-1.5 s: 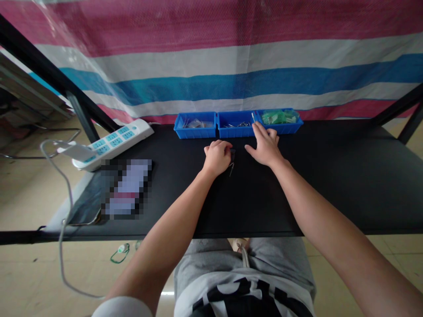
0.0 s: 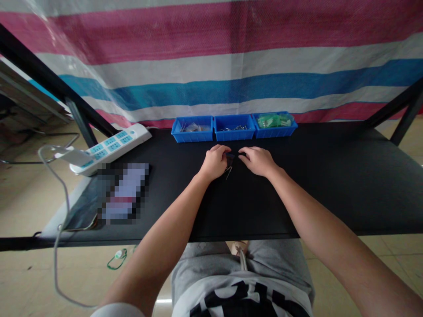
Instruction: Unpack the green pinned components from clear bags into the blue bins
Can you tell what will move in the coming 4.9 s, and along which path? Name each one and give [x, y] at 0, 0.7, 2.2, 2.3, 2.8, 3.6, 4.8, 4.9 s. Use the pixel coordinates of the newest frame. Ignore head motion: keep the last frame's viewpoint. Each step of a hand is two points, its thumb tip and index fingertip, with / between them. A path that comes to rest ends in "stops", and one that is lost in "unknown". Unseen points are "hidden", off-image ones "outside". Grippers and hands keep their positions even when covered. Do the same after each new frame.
left hand: [222, 155]/[231, 152] [233, 182]/[226, 151] [226, 156]/[232, 150] [226, 156]/[232, 151] [235, 156]/[238, 153] [235, 151]/[234, 146] [237, 163]/[233, 149] [237, 164]/[235, 151]
right hand: [240, 156]/[238, 153] [237, 164]/[228, 157] [241, 160]/[240, 159] [241, 160]/[241, 161] [239, 156]/[240, 157] [234, 155]/[234, 153] [246, 148]/[250, 127] [246, 149]/[249, 127]

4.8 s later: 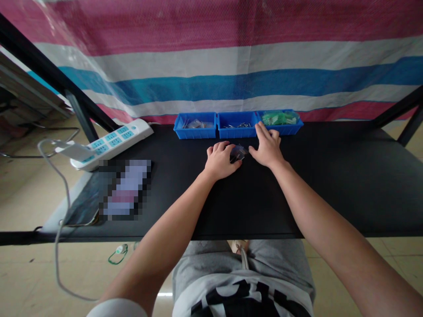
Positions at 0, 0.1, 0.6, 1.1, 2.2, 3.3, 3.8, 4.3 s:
small clear plastic bag: hidden hidden hidden hidden [239, 150] [225, 139] [197, 120] [197, 124]
left hand: [240, 161]/[237, 147] [241, 162]/[239, 149] [241, 157]/[242, 153] [235, 144]/[238, 145] [239, 148]/[239, 147] [219, 136]/[222, 134] [210, 140]/[202, 119] [213, 142]/[197, 124]
right hand: [250, 146]/[255, 124] [249, 147]/[254, 124] [252, 145]/[246, 138] [239, 152]/[235, 147] [243, 148]/[239, 145] [243, 154]/[239, 147] [242, 156]/[239, 151] [241, 158]/[237, 151]

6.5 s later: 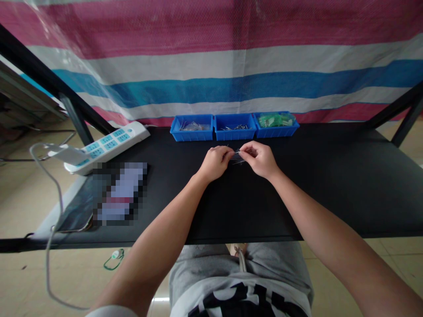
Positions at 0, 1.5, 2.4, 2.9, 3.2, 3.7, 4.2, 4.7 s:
thin metal pin: [237, 152] [246, 128] hidden hidden hidden hidden hidden hidden
left hand: [232, 153]/[234, 157] [229, 154]/[229, 148] [215, 152]/[215, 153] [225, 159]/[230, 157] [231, 162]/[233, 163] [232, 154]/[233, 155] [232, 148]/[231, 157] [230, 151]/[232, 151]
right hand: [238, 153]/[239, 153] [237, 152]/[242, 128] [243, 151]/[242, 153] [236, 160]/[235, 161] [236, 160]/[237, 163] [238, 151]/[240, 158] [240, 149]/[241, 152] [239, 150]/[238, 154]

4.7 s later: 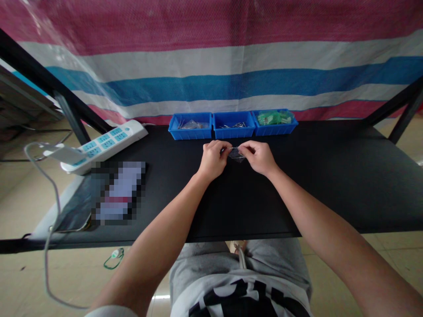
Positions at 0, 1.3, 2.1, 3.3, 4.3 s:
thin metal pin: [236, 148] [253, 115] hidden hidden hidden
thin metal pin: hidden hidden [225, 161] [238, 148] [237, 146]
left hand: [229, 149]/[231, 149] [221, 150]/[216, 156] [221, 163]/[220, 165] [237, 147]/[235, 145] [232, 148]/[233, 154]
right hand: [238, 147]/[237, 152] [245, 146]/[250, 121] [245, 146]/[248, 125] [239, 144]/[239, 151] [238, 148]/[238, 145]

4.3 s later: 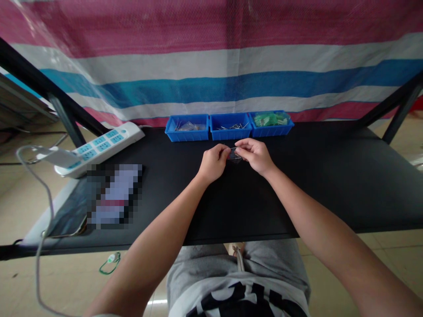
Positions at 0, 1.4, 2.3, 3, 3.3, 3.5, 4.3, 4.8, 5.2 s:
thin metal pin: [233, 148] [241, 126] hidden hidden hidden hidden hidden hidden hidden
left hand: [229, 149]/[229, 155] [231, 155]/[230, 149] [220, 155]/[227, 150] [229, 156]/[231, 155] [231, 154]/[232, 159] [231, 154]/[234, 154] [230, 155]/[232, 147] [233, 155]/[236, 146] [230, 150]/[229, 150]
right hand: [234, 150]/[235, 147] [234, 147]/[240, 126] [245, 139]/[243, 133] [236, 156]/[236, 159] [235, 150]/[235, 154] [235, 148]/[239, 159] [234, 147]/[239, 159] [231, 150]/[234, 154] [233, 146]/[236, 158]

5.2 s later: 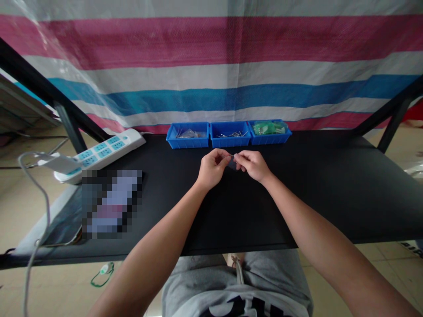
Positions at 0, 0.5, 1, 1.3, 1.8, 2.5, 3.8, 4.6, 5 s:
thin metal pin: [232, 156] [231, 158] [244, 134] hidden hidden hidden hidden hidden hidden
thin metal pin: hidden hidden [221, 156] [221, 156] [227, 153] [232, 157] [233, 157] [241, 134] hidden
left hand: [231, 158]/[229, 158] [232, 160]/[231, 157] [219, 160]/[219, 154] [221, 159]/[218, 157] [220, 157]/[220, 158] [226, 153]/[227, 164] [229, 160]/[231, 160] [232, 166]/[229, 156] [236, 171]/[239, 162]
right hand: [233, 154]/[236, 165] [237, 156]/[237, 158] [238, 156]/[242, 134] [242, 153]/[247, 133] [241, 150]/[238, 153] [237, 153]/[233, 158] [234, 159]/[235, 158] [238, 155]/[240, 135] [240, 158]/[239, 155]

